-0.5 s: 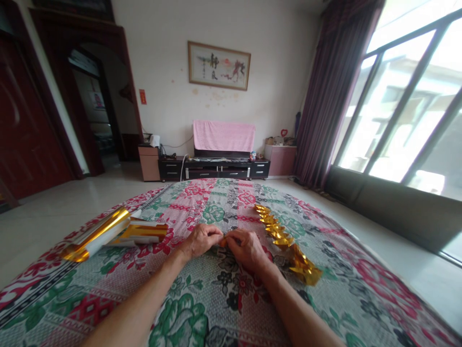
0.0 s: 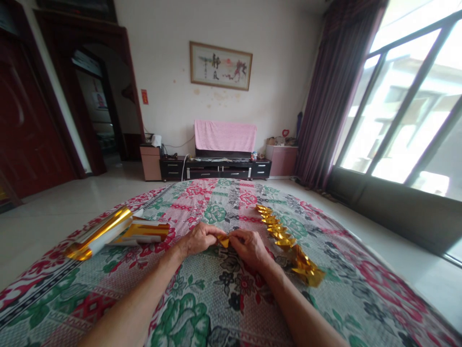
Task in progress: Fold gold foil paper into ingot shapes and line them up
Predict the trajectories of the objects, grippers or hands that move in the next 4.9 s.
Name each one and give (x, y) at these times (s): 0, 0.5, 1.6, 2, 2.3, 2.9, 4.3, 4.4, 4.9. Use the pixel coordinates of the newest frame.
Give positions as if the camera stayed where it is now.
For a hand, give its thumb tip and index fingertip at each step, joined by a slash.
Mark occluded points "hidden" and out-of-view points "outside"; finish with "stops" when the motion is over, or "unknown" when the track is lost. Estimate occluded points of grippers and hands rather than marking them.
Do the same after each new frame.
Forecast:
folded gold foil ingot: (224, 240) (223, 243) (224, 234) (225, 235) (223, 238) (225, 233) (228, 226) stops
left hand: (218, 239)/(227, 237) (224, 238)/(223, 243) (223, 240)/(223, 236) (220, 239)/(222, 239) (220, 231)/(222, 237) (221, 232)/(225, 232) (225, 227)/(229, 227) (225, 227)/(229, 226) (225, 226)/(228, 223)
right hand: (233, 238)/(227, 244) (231, 237)/(229, 243) (233, 233)/(231, 240) (233, 233)/(231, 241) (232, 236)/(229, 240) (231, 232)/(227, 232) (231, 231)/(229, 228) stops

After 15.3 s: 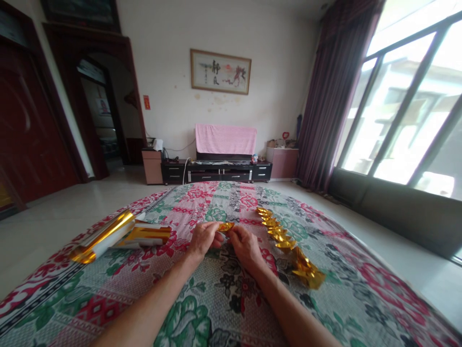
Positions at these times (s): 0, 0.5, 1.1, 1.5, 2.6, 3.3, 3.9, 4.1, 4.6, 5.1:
folded gold foil ingot: (225, 227) (229, 223) (229, 224) (228, 225) (225, 226) (245, 241) (252, 215) (252, 213) stops
left hand: (219, 222)/(223, 224) (222, 228)/(224, 228) (219, 227)/(224, 222) (217, 226)/(222, 224) (214, 227)/(216, 225) (226, 241)/(231, 239) (238, 215)/(243, 215) (239, 213)/(243, 212) stops
right hand: (233, 232)/(228, 235) (236, 229)/(232, 234) (235, 230)/(231, 235) (241, 229)/(233, 225) (236, 239)/(229, 238) (256, 248)/(245, 244) (249, 243)/(243, 244) stops

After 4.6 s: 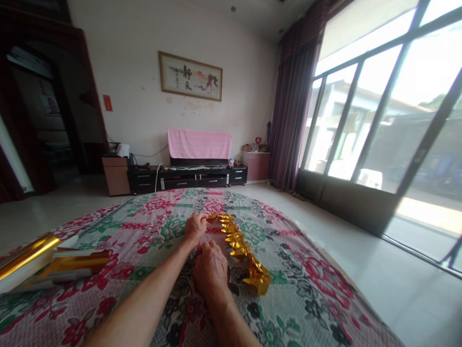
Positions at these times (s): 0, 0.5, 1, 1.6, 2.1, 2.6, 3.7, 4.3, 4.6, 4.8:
left hand: (203, 218)/(207, 217) (203, 219)/(207, 217) (205, 218)/(209, 216) (205, 218)/(210, 217) (205, 219)/(211, 218) (205, 219)/(210, 218) (200, 220)/(205, 218) (182, 242)/(190, 239) (159, 257)/(169, 254) (155, 260)/(167, 253)

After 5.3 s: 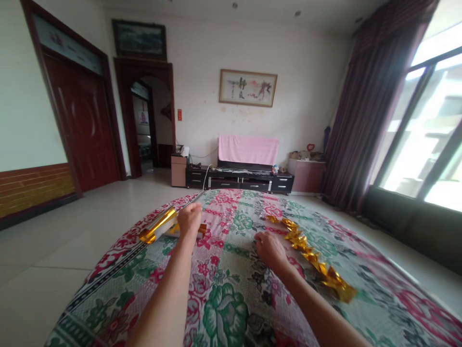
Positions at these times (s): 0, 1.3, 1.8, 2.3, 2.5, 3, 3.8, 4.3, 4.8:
gold foil sheet with white back: hidden (208, 236) (243, 242) (253, 243) (254, 242) (256, 242) (255, 237) (261, 244) (266, 254)
right hand: (258, 241)/(253, 242) (221, 232)/(214, 226) (256, 237)/(249, 234) (266, 238)/(259, 233) (267, 237)/(261, 233) (263, 236)/(259, 230) (268, 233)/(261, 230) (271, 229)/(257, 234) (264, 233)/(257, 237)

